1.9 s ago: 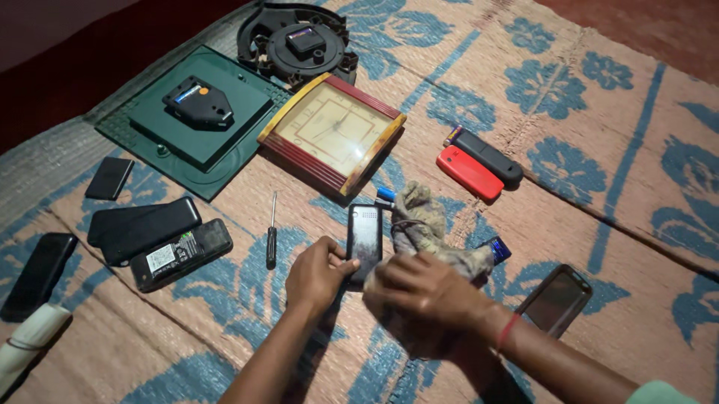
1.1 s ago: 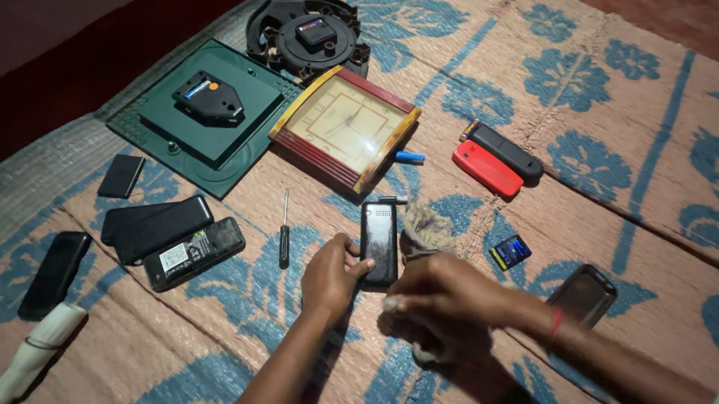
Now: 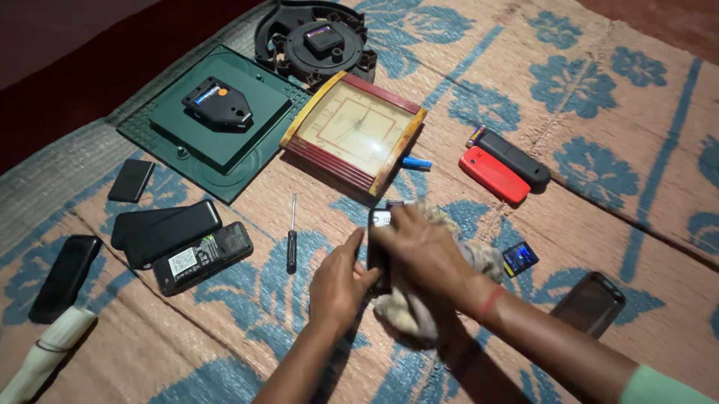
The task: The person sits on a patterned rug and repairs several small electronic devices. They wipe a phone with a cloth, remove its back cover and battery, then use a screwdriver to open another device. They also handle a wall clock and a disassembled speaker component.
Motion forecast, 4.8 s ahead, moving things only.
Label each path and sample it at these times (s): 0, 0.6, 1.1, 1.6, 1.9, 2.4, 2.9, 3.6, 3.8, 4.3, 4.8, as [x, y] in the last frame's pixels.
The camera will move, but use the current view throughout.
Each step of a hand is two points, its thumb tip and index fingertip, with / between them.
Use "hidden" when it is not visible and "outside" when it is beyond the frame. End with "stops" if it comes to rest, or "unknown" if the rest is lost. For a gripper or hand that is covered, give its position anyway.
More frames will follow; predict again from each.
dirty grey cloth: [433, 275] [492, 246] [558, 214] stops
black keypad phone body: [381, 247] [384, 259] [386, 254] [368, 260] [364, 265] [364, 266] [366, 262] [358, 255] [358, 253] [369, 266] [370, 268]
black phone back cover: [381, 241] [384, 259] [386, 254] [366, 257] [361, 261] [361, 261] [362, 258] [355, 251] [354, 249] [351, 266] [342, 268]
left hand: [374, 276]/[358, 227] [364, 284]/[363, 215] [355, 255]/[354, 225] [335, 255]/[341, 241] [334, 262]/[338, 238] [341, 264]/[338, 236] [349, 255]/[337, 241] [355, 253]/[351, 248] [353, 254]/[353, 246] [345, 257]/[349, 251] [337, 257]/[340, 246]
right hand: [390, 256]/[378, 234] [471, 255]/[468, 253] [402, 255]/[423, 240] [366, 285]/[387, 245] [361, 291]/[384, 248] [362, 292]/[384, 250] [360, 287]/[385, 247] [353, 280]/[370, 239] [357, 274]/[373, 239] [384, 281]/[386, 250] [368, 284]/[383, 237]

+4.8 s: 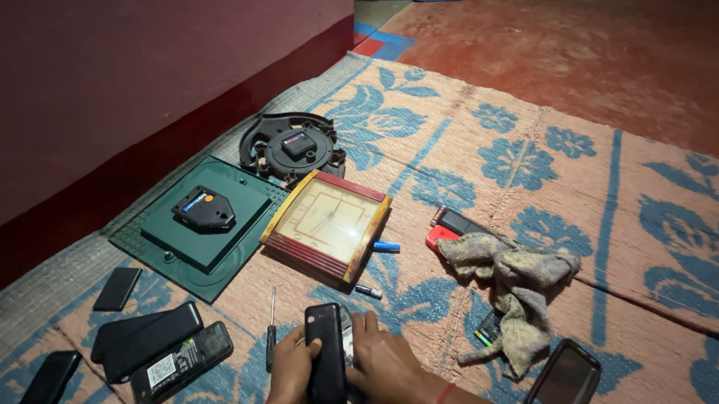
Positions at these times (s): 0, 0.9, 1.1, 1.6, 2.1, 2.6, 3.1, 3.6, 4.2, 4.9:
black phone back cover: [325, 351] [324, 344] [326, 345] [331, 341] [329, 347] [326, 345] [304, 345] [318, 326] [313, 320] [292, 312]
left hand: [319, 340]/[322, 328] [314, 334]/[318, 321] [317, 333]/[322, 321] [320, 332]/[325, 322] [319, 335]/[324, 326] [316, 334]/[321, 325] [289, 333]/[297, 321] [299, 323]/[310, 316] [295, 308]/[303, 306] [272, 292]/[279, 289]
right hand: [346, 368]/[358, 316] [353, 371]/[359, 310] [353, 371]/[357, 305] [359, 365]/[351, 302] [355, 372]/[355, 303] [361, 366]/[361, 318] [362, 380]/[341, 324] [360, 377]/[342, 317] [326, 332]/[334, 312] [324, 347]/[343, 318]

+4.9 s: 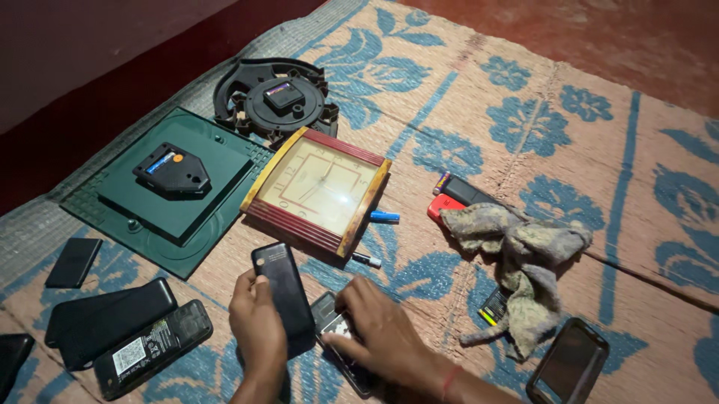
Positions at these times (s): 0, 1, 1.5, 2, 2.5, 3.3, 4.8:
dirty grey cloth: [525, 258] [525, 258] [564, 260] [618, 304] stops
black keypad phone body: [343, 342] [365, 309] [376, 322] [376, 322] [376, 322] [376, 322] [349, 304]
black phone back cover: [284, 297] [332, 317] [349, 315] [348, 318] [348, 319] [333, 316] [311, 324]
phone battery with worn label: [339, 333] [365, 308] hidden hidden hidden hidden hidden
red phone: [444, 209] [444, 209] [444, 209] [444, 209] [457, 226] [453, 241] [476, 260]
dark grey phone: [472, 194] [472, 194] [472, 194] [472, 194] [470, 202] [465, 216] [487, 231]
left hand: [261, 275]/[270, 270] [316, 305]/[314, 282] [334, 308]/[327, 280] [329, 311]/[329, 282] [328, 312]/[326, 283] [311, 309]/[312, 284] [286, 318]/[292, 295]
right hand: [323, 341]/[344, 307] [366, 309]/[371, 263] [512, 267]/[494, 234] [517, 245]/[518, 224] [474, 259]/[477, 204] [444, 265]/[452, 215] [366, 321]/[341, 288]

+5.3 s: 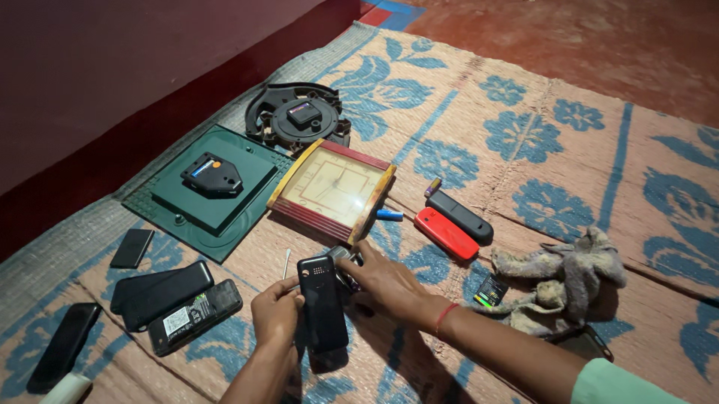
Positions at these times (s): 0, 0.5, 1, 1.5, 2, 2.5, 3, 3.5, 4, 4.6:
black keypad phone body: [349, 275] [349, 277] [366, 288] stops
black phone back cover: [322, 304] [319, 306] [325, 307] [339, 302] stops
phone battery with worn label: [351, 277] [351, 276] [381, 256] [409, 246] stops
red phone: [446, 233] [446, 233] [446, 233] [446, 233] [446, 233] [445, 224] [446, 255] [447, 254] [455, 271] [456, 271]
left hand: [302, 297]/[305, 277] [299, 301]/[301, 283] [304, 300]/[308, 280] [318, 296]/[322, 278] [323, 294]/[326, 276] stops
right hand: [361, 296]/[335, 259] [352, 305]/[345, 257] [372, 271]/[378, 241] [434, 253]/[414, 220] [480, 281]/[461, 275] [455, 244]/[459, 231] [453, 277]/[447, 242] [447, 268]/[458, 244] [441, 273]/[459, 251] [459, 246]/[462, 214]

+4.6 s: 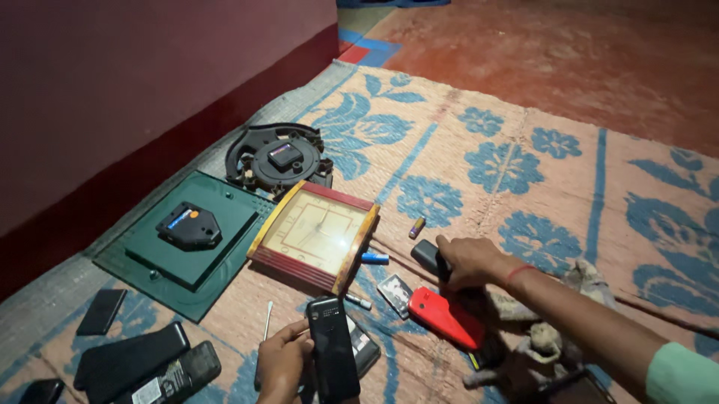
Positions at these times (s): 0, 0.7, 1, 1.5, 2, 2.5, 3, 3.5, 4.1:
black keypad phone body: [358, 347] [358, 347] [358, 347] [358, 347] [358, 347] [358, 347] [347, 333] [331, 348] [331, 348]
black phone back cover: [333, 348] [311, 308] [314, 314] [316, 313] [314, 311] [318, 318] [315, 346] [320, 364] [316, 369]
dark grey phone: [434, 259] [447, 266] stops
red and yellow wall clock: [315, 236] [320, 225] [330, 202] [379, 164] [387, 171] [383, 173] [380, 179] stops
left hand: [310, 342]/[314, 323] [291, 317]/[294, 298] [293, 328]/[297, 309] [298, 330]/[303, 308] [299, 335]/[305, 313] [302, 335]/[307, 315] [294, 349]/[300, 330] [296, 359]/[303, 341] [296, 363]/[302, 342]
right hand: [449, 285]/[449, 251] [345, 239]/[350, 251] [368, 201]/[369, 213] [410, 176]/[408, 183] [410, 180]/[408, 189] [400, 199]/[414, 202] [346, 322]/[347, 297] [368, 320]/[360, 307] [391, 315]/[391, 268]

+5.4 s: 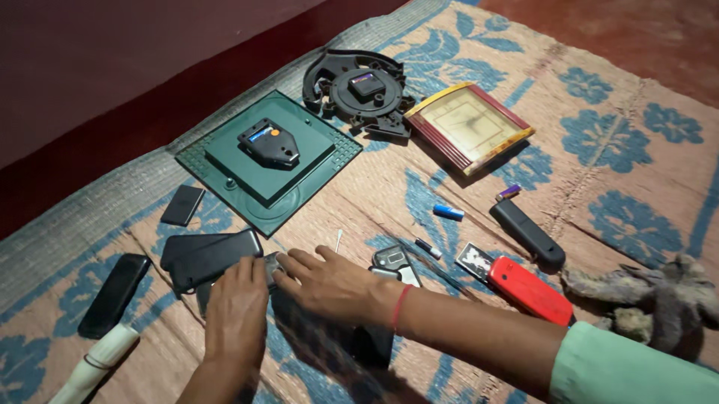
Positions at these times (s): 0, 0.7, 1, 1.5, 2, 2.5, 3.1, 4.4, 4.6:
black phone back cover: [373, 337] [373, 337] [373, 337] [373, 337] [373, 337] [373, 337] [373, 337] [379, 318] [359, 309]
phone battery with QR label: hidden [223, 288] [216, 293] [213, 297] [266, 279] [327, 258] [341, 265] [412, 241] [422, 248]
left hand: [252, 301]/[258, 269] [260, 283]/[281, 249] [278, 307]/[276, 251] [244, 282]/[240, 281] [246, 273]/[242, 275] [316, 259]/[330, 215] [337, 265]/[328, 228] [393, 316]/[362, 254] [366, 304]/[343, 263]
right hand: [309, 300]/[278, 268] [324, 297]/[306, 270] [344, 300]/[327, 275] [319, 315]/[287, 288] [312, 321]/[275, 289] [317, 227]/[309, 254] [340, 242]/[341, 259] [417, 231]/[408, 226] [423, 239]/[421, 228]

